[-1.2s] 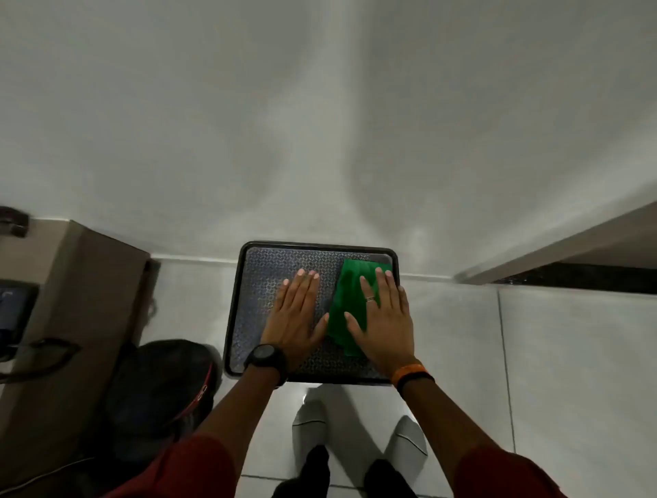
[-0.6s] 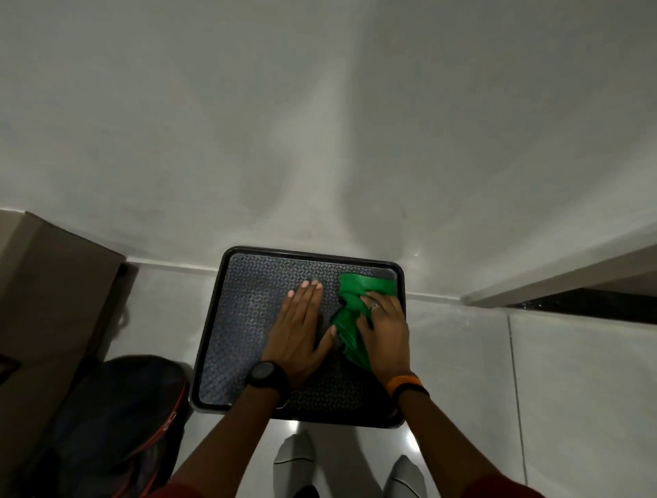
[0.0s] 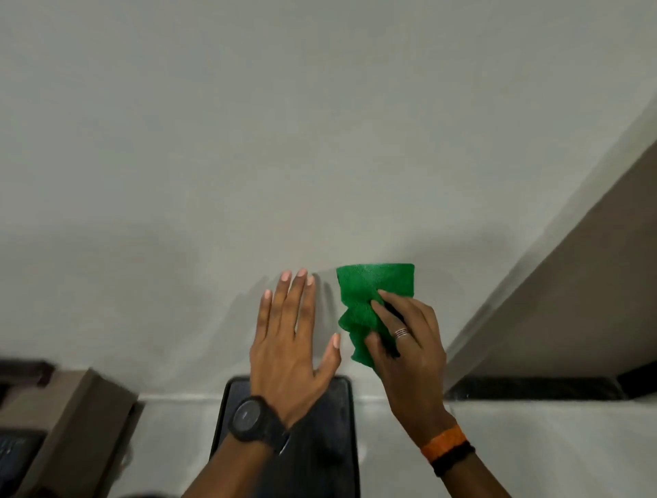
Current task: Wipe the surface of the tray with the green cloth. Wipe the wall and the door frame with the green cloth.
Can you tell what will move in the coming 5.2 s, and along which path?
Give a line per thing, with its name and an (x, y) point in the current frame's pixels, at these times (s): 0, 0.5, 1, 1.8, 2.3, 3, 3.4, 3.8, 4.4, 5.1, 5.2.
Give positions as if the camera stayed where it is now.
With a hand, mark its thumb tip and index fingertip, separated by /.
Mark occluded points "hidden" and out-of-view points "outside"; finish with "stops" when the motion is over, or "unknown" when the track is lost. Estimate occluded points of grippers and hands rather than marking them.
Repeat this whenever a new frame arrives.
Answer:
green cloth: (374, 308) hidden hidden hidden hidden hidden hidden hidden outside outside outside

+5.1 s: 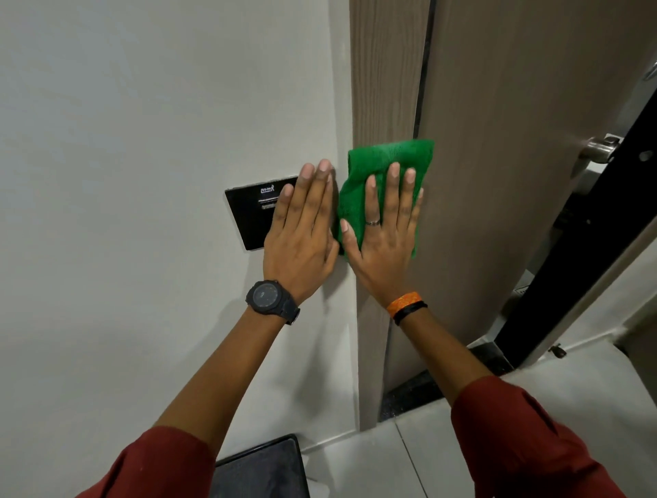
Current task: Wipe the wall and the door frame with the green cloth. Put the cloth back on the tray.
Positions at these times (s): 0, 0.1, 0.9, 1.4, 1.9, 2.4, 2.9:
green cloth: (384, 198) (377, 238) (380, 237) (375, 295) (362, 368) (285, 470) (282, 489)
left hand: (324, 220)/(324, 169) (324, 234)/(323, 187) (332, 268)/(334, 233) (330, 286)/(333, 249) (292, 371)/(293, 329) (248, 494)/(244, 462) outside/(242, 482)
right hand: (346, 216)/(380, 176) (346, 254)/(376, 220) (347, 253)/(378, 223) (354, 307)/(375, 280) (366, 381)/(361, 358) (281, 472)/(280, 447) outside/(279, 471)

